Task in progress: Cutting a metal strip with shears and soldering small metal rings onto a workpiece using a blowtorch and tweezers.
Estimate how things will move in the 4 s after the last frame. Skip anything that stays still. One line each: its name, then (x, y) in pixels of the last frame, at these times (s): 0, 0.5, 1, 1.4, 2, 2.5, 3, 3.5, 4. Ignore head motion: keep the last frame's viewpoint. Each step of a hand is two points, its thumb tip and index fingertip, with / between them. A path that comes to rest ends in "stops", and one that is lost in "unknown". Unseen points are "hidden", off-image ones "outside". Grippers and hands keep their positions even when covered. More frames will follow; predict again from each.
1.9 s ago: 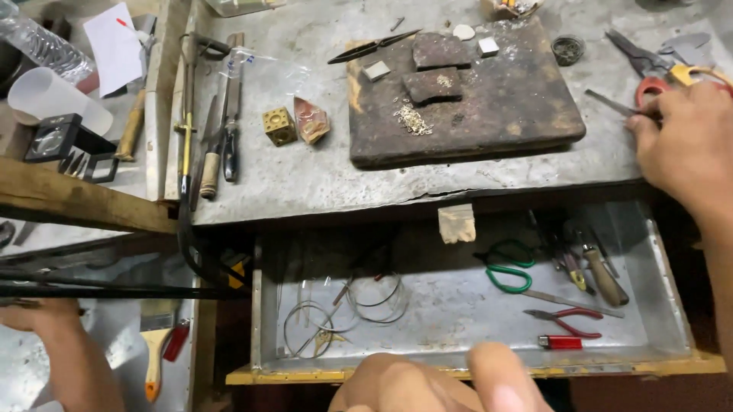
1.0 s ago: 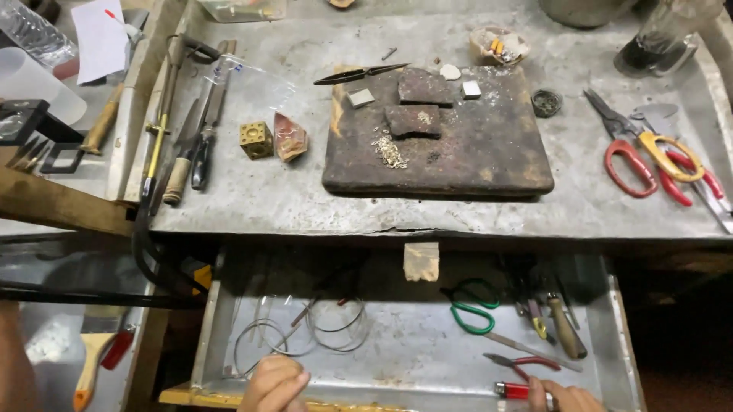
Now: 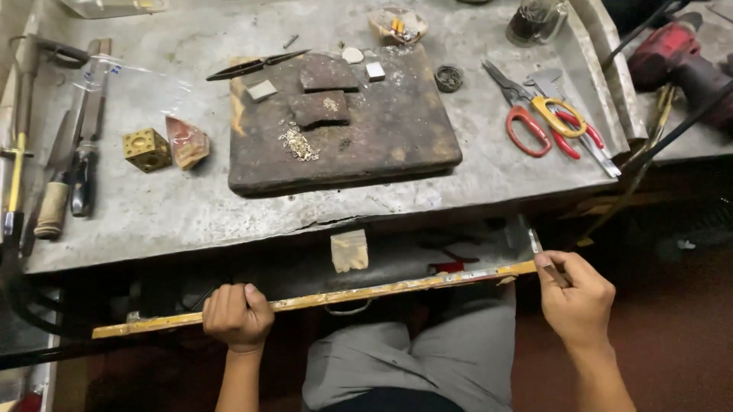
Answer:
metal drawer with yellow wooden front: (326, 284) (329, 283) (327, 287) (327, 287) (361, 308) (359, 299) (328, 281) stops
long steel tweezers: (546, 262) (456, 293) (487, 395) (478, 358) (462, 287) hidden hidden hidden hidden
red lighter: (447, 268) (447, 268) (447, 268) (447, 268) (447, 268) (449, 269) (451, 269) (466, 254) (481, 247)
blowtorch with black hose: (19, 143) (19, 143) (19, 143) (19, 143) (19, 143) (19, 143) (31, 123) outside outside
left hand: (243, 286)/(247, 306) (260, 289)/(261, 302) (449, 369)/(445, 357) (476, 388)/(479, 374) (473, 368)/(474, 369) unknown
right hand: (542, 257)/(543, 257) (453, 291)/(455, 266) (465, 390)/(461, 378) (490, 409)/(491, 404) (451, 280)/(459, 263) (427, 278)/(452, 275) (445, 276)/(437, 273) (469, 263)/(459, 260) (461, 257)/(465, 258)

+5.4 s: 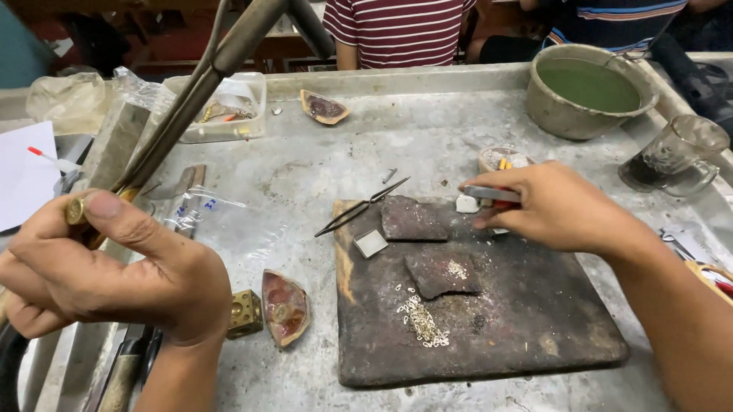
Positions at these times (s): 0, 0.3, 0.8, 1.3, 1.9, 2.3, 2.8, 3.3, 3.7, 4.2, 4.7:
long steel tweezers: (493, 193) (520, 203) (494, 220) (429, 296) (370, 294) (435, 287) (550, 273) (548, 244) (559, 242) (587, 227) (562, 241)
red lighter: (495, 204) (529, 212) (500, 228) (430, 282) (377, 275) (436, 244) (540, 191) (504, 236) (504, 235) (556, 262) hidden
blowtorch with black hose: (172, 120) (175, 128) (170, 137) (216, 145) (204, 139) (238, 145) (281, 151) (286, 217) (282, 227) (248, 175) (249, 180)
small grey square metal tray: (370, 243) (370, 243) (370, 243) (370, 243) (358, 262) outside hidden hidden hidden hidden hidden
left hand: (91, 201)/(97, 212) (94, 200)/(103, 208) (103, 193)/(128, 217) (128, 186)/(130, 203) (88, 191)/(100, 198) (132, 212)/(155, 249) (133, 216)/(151, 237) (174, 235)/(188, 257) (177, 245)/(185, 263) (111, 231)/(142, 242) (127, 208)/(149, 224)
right hand: (488, 223)/(463, 188) (511, 241)/(499, 209) (485, 254)/(474, 234) (461, 286)/(411, 275) (389, 285)/(373, 278) outside (530, 214)/(502, 182) (512, 250)/(494, 214) (521, 254)/(504, 210) (567, 264)/(575, 256) (546, 264)/(544, 236)

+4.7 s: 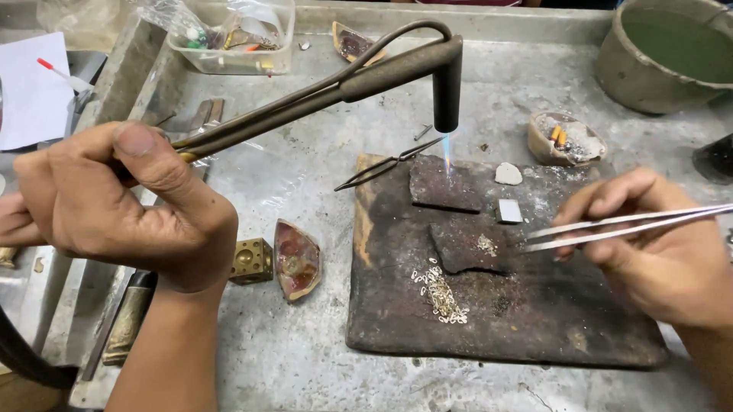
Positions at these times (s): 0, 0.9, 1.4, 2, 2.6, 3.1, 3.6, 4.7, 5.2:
long steel tweezers: (624, 227) (590, 246) (584, 234) (597, 228) (589, 229) (592, 228) (590, 229) (593, 222) (596, 220)
blowtorch with black hose: (269, 118) (286, 140) (316, 190) (318, 190) (328, 190) (326, 178) (329, 185) (349, 241) (367, 263)
left hand: (124, 129)/(154, 153) (143, 143)/(172, 175) (181, 174)/(205, 211) (190, 177)/(210, 197) (206, 178)/(220, 195) (210, 171)/(223, 183) (211, 175)/(222, 191) (235, 227)/(223, 231) (270, 243)/(239, 246)
right hand: (599, 251)/(602, 218) (550, 270)/(575, 244) (543, 256)/(567, 230) (555, 269)/(572, 241) (555, 262)/(579, 234) (553, 268)/(570, 239) (553, 270)/(567, 239) (565, 244)/(589, 215) (568, 243)/(586, 217)

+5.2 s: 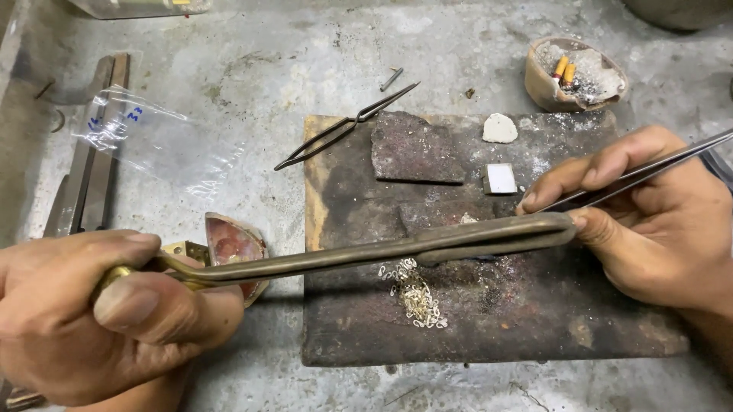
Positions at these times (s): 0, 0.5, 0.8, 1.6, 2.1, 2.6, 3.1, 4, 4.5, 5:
long steel tweezers: (613, 189) (609, 189) (610, 187) (598, 184) (603, 163) (597, 178) (598, 175) (597, 173) (596, 174) (603, 171)
blowtorch with black hose: (321, 261) (314, 245) (313, 237) (269, 197) (250, 159) (250, 156) (249, 155) (252, 151) stops
left hand: (179, 255)/(140, 262) (140, 244)/(107, 246) (144, 244)/(138, 253) (18, 227)/(76, 259) (15, 180)/(86, 194) (25, 176)/(87, 200) (21, 174)/(84, 202) (29, 171)/(91, 193) (28, 168)/(97, 187) (32, 168)/(97, 183)
right hand: (573, 219)/(599, 184) (563, 218)/(596, 182) (561, 219)/(597, 181) (559, 214)/(596, 177) (583, 177)/(579, 165) (557, 182)/(566, 187) (555, 180)/(566, 186) (553, 179)/(562, 188) (550, 182)/(561, 187) (567, 171)/(577, 176)

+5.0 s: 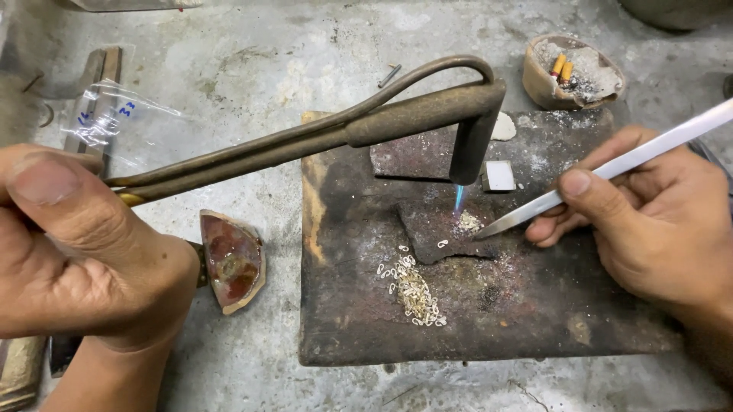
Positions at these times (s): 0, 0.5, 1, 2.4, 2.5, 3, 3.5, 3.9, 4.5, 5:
long steel tweezers: (605, 172) (644, 156) (643, 154) (609, 177) (608, 177) (609, 174) (610, 174) (607, 173) (581, 185) (621, 151)
blowtorch with black hose: (258, 153) (250, 159) (250, 160) (308, 239) (307, 240) (301, 253) (300, 241) (305, 237) (266, 209) (241, 210)
left hand: (24, 167)/(93, 183) (30, 175)/(92, 208) (31, 179)/(86, 235) (155, 223)/(110, 244) (174, 231)/(138, 247) (179, 235)/(136, 200) (126, 232)/(77, 271) (131, 232)/(79, 248) (16, 220)/(58, 201) outside/(53, 221)
right hand: (569, 172)/(579, 176) (603, 145)/(635, 144) (596, 143)/(620, 147) (567, 188)/(569, 185) (568, 186)/(567, 184) (569, 190)/(575, 184) (567, 187)/(565, 184) (564, 188)/(565, 185) (556, 191)/(559, 195) (606, 144)/(615, 164)

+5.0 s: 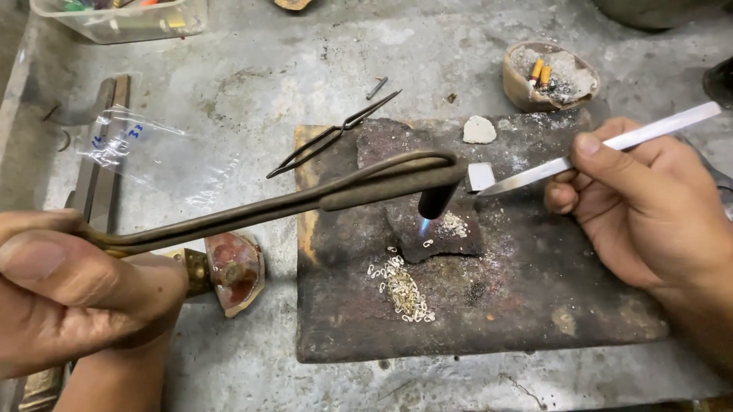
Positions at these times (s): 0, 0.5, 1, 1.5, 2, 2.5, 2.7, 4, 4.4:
long steel tweezers: (596, 150) (617, 140) (565, 184) (559, 186) stops
blowtorch with black hose: (240, 219) (225, 202) (271, 231) stops
left hand: (16, 246)/(75, 233) (13, 248)/(70, 254) (41, 251)/(91, 222) (46, 258)/(87, 225) (52, 231)/(115, 273) (58, 225)/(124, 281) (59, 225)/(121, 281) (53, 233)/(104, 253) (45, 234)/(106, 266)
right hand: (582, 144)/(591, 162) (621, 128)/(627, 165) (532, 191)/(539, 199) (527, 196)/(542, 202) (529, 194)/(540, 203) (528, 194)/(537, 202) stops

